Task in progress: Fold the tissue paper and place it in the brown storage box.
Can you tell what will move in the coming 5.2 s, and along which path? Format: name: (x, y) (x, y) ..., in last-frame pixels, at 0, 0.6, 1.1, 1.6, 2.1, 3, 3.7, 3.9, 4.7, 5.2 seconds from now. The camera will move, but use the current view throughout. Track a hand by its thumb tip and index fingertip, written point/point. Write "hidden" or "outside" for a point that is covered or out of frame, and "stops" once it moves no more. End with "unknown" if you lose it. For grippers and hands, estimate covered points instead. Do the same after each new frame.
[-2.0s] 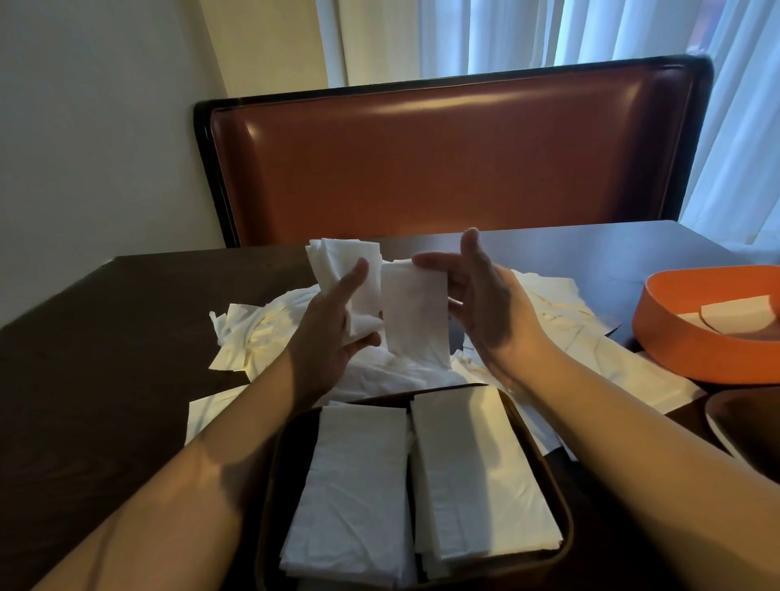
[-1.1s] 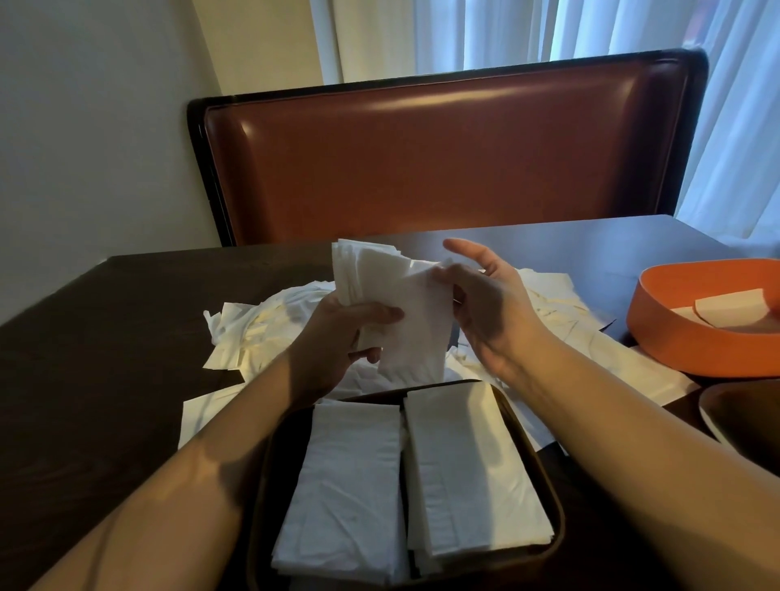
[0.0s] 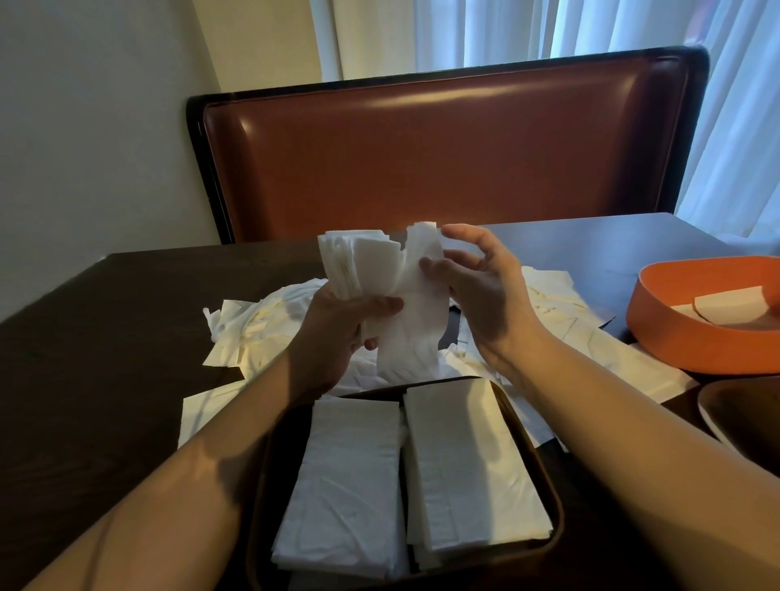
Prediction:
stack of folded white tissues: (361, 271) (334, 256) (336, 261) (391, 310) (371, 275) (408, 315) (378, 350) (341, 417) (332, 484) (331, 489)
white tissue sheet: (414, 305) (400, 310) (414, 312) (396, 315) hidden hidden hidden hidden hidden hidden
left hand: (398, 306)/(392, 275) (374, 298)/(369, 265) (363, 277)/(360, 256) (356, 249)/(430, 299) (364, 260)/(396, 280) (390, 316)/(393, 298) (364, 413)/(353, 364) (319, 492)/(306, 392) (343, 509)/(353, 437) (290, 436)/(293, 426)
right hand: (425, 262)/(438, 232) (470, 232)/(434, 240) (414, 279)/(409, 275) (409, 269)/(413, 266) (394, 284)/(386, 299) (422, 323)/(429, 315) (407, 325)/(403, 301) (367, 362)/(373, 319) (337, 508)/(338, 436) (380, 392)/(407, 409)

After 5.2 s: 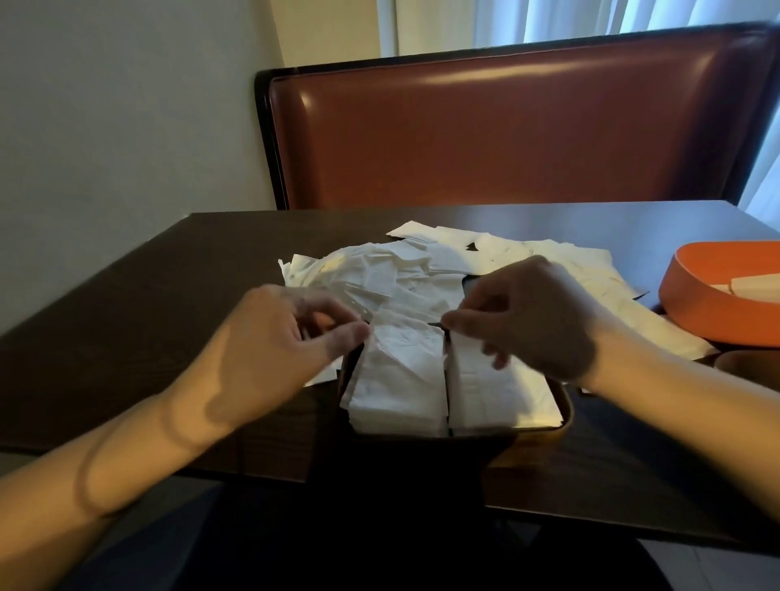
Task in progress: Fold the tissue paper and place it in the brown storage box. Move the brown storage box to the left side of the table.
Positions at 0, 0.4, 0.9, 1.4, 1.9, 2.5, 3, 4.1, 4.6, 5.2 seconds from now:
stack of folded white tissues: (400, 375) (400, 372) (393, 361) (392, 361) (448, 305) (509, 362) (510, 380) (486, 384) (519, 376) hidden
left hand: (375, 333)/(373, 333) (400, 349)/(377, 369) (392, 352)/(375, 357) (387, 355)/(379, 355) (428, 309)/(437, 293) (483, 355)/(452, 327) (415, 421)/(425, 373) (415, 425)/(427, 377) (477, 374)/(469, 344) outside
right hand: (437, 317)/(456, 334) (427, 351)/(446, 370) (414, 334)/(423, 352) (394, 333)/(409, 348) (449, 277)/(448, 290) (505, 336)/(508, 331) (496, 410)/(458, 342) (492, 428)/(450, 353) (498, 396)/(469, 342) outside

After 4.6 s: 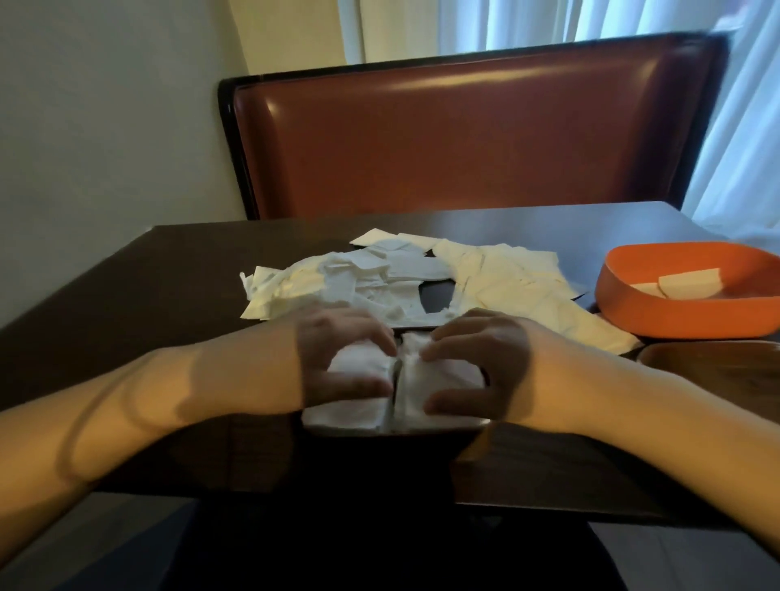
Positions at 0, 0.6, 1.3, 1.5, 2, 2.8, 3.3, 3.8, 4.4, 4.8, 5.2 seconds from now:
stack of folded white tissues: (439, 381) hidden hidden hidden (458, 403) hidden hidden hidden hidden hidden hidden
brown slotted tissue box: (397, 408) (397, 408) (397, 408) (397, 408) (397, 408) (397, 408) (397, 408) (397, 408) (397, 408) (397, 408) (400, 440)
brown box base cover: (719, 372) (719, 372) (745, 391) (759, 372) (574, 294) (378, 368) (372, 377) (368, 379) (368, 383) (387, 384) (383, 382)
left hand: (403, 382)/(405, 353) outside/(687, 309) (759, 455)/(700, 326) (766, 441)/(717, 303) (506, 379)/(499, 228) (343, 445)/(349, 302) (335, 457)/(349, 311) (339, 454)/(352, 310) (340, 458)/(356, 315) (380, 451)/(386, 312) (375, 448)/(388, 313)
right hand: (425, 400)/(406, 350) outside/(746, 323) outside outside (664, 386)/(639, 233) (415, 455)/(409, 319) (410, 467)/(406, 322) (403, 459)/(395, 320) (395, 460)/(388, 311) (393, 458)/(391, 313) (409, 471)/(379, 315)

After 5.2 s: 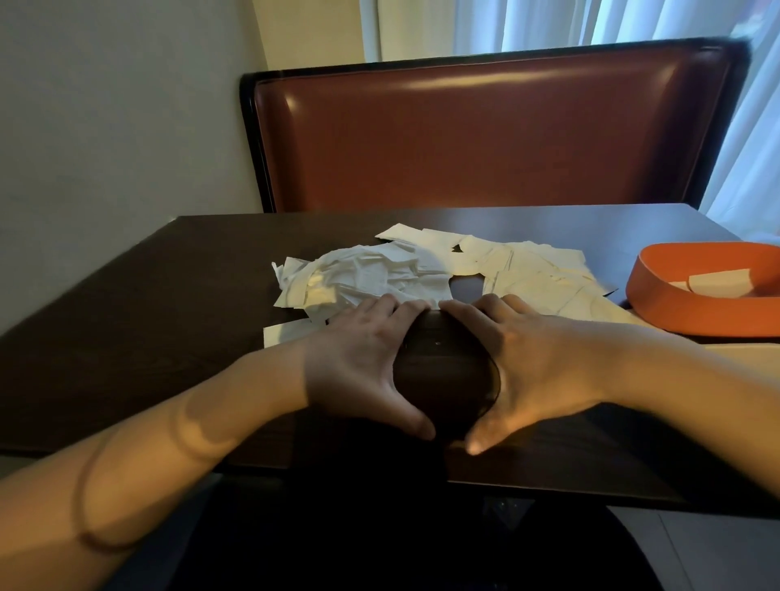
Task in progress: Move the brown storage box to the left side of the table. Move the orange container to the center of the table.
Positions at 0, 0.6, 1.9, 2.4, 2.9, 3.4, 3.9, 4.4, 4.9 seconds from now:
brown slotted tissue box: (446, 424) (444, 405) (67, 305) (67, 315) (38, 305) stops
brown box base cover: (444, 363) (445, 346) (85, 367) (83, 371) (76, 368) stops
orange oval container: (709, 289) (709, 289) (709, 289) (709, 289) (709, 289) (709, 289) (730, 246) (342, 250) (227, 225)
left hand: (431, 428)/(437, 300) (432, 432)/(437, 328) (62, 280)/(88, 304) (59, 289)/(66, 303) (338, 231)/(293, 192) (663, 242)/(609, 234) (737, 260)/(634, 211) (311, 252)/(287, 224) (191, 196)/(179, 179)
right hand: (469, 449)/(430, 301) (474, 409)/(424, 302) (94, 310)/(137, 312) (94, 304)/(165, 296) (366, 237)/(381, 223) (767, 224)/outside outside (413, 218)/(411, 228) (263, 207)/(284, 241)

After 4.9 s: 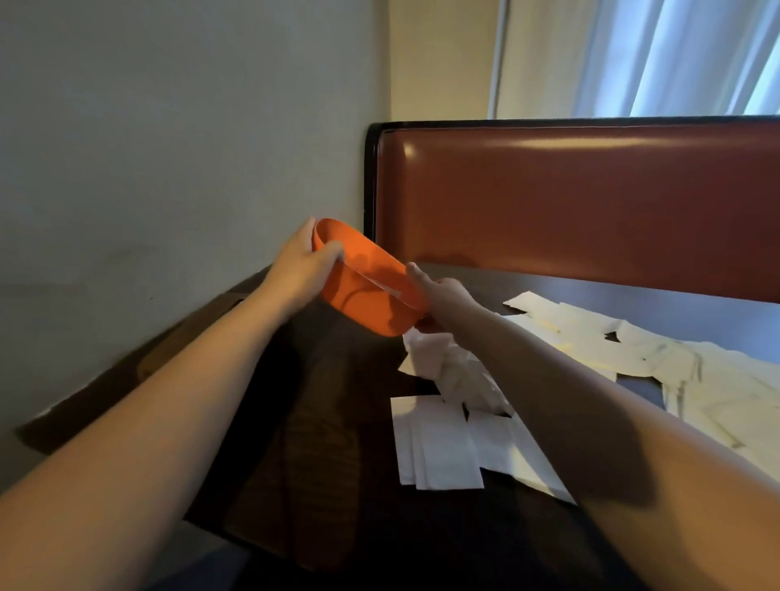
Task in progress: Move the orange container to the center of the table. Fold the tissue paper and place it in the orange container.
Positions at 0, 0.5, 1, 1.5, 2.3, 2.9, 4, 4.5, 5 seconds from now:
orange oval container: (369, 278) (438, 318) (421, 347) (354, 380) (391, 410) (389, 416) stops
white tissue sheet: (446, 444) (446, 444) (446, 444) (446, 444) (446, 444) (535, 445) (778, 376) (727, 388) (713, 387)
white tissue sheet: hidden hidden hidden hidden hidden (491, 476) (634, 382) (637, 448) (640, 449)
left hand: (348, 247)/(333, 226) (400, 294)/(380, 277) (395, 345)/(372, 319) (351, 415)/(287, 350) (395, 465)/(284, 384) (505, 519)/(500, 471) (637, 333)/(638, 323) (616, 343)/(621, 386) (614, 460)/(615, 417)
right hand: (408, 263)/(415, 298) (485, 279)/(499, 317) (467, 296)/(482, 338) (439, 355)/(420, 341) (469, 442)/(459, 410) (527, 397)/(528, 403) (774, 326)/(764, 331) (771, 358)/(728, 372) (765, 350)/(711, 368)

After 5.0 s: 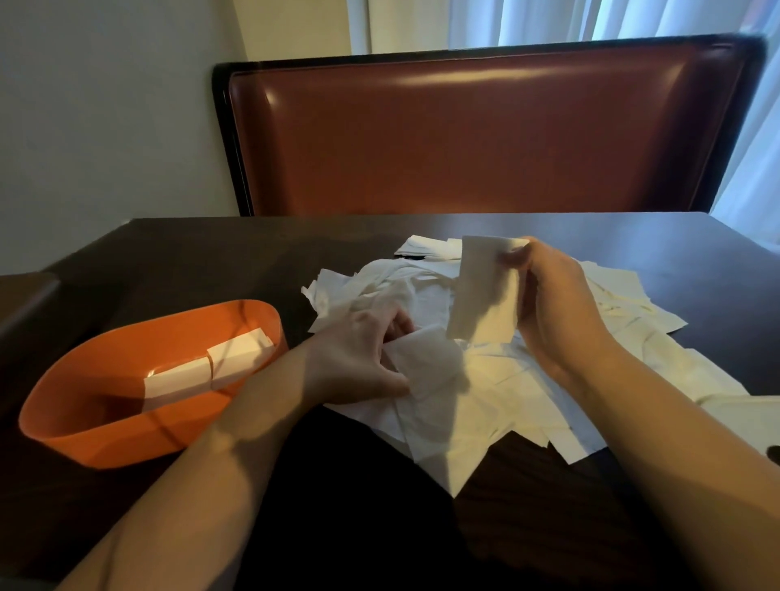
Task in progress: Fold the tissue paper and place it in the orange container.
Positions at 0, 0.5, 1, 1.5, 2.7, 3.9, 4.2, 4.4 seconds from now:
white tissue sheet: (486, 290) (506, 299) (485, 301) (456, 310) (419, 318) (369, 279) stops
white tissue sheet: (427, 362) (419, 311) (404, 310) (396, 317) (402, 321) (370, 279) stops
left hand: (413, 378)/(419, 337) (395, 281)/(398, 272) (381, 296)/(393, 256) (379, 282)/(395, 254) (377, 262)/(401, 262) (379, 267)/(399, 247) (366, 263)/(398, 249) (367, 265)/(394, 248)
right hand: (509, 245)/(493, 274) (509, 266)/(491, 275) (495, 267)/(471, 265) (463, 277)/(451, 264) (436, 287)/(436, 291) (457, 306)/(479, 334) (433, 333)/(468, 349) (430, 343)/(455, 349)

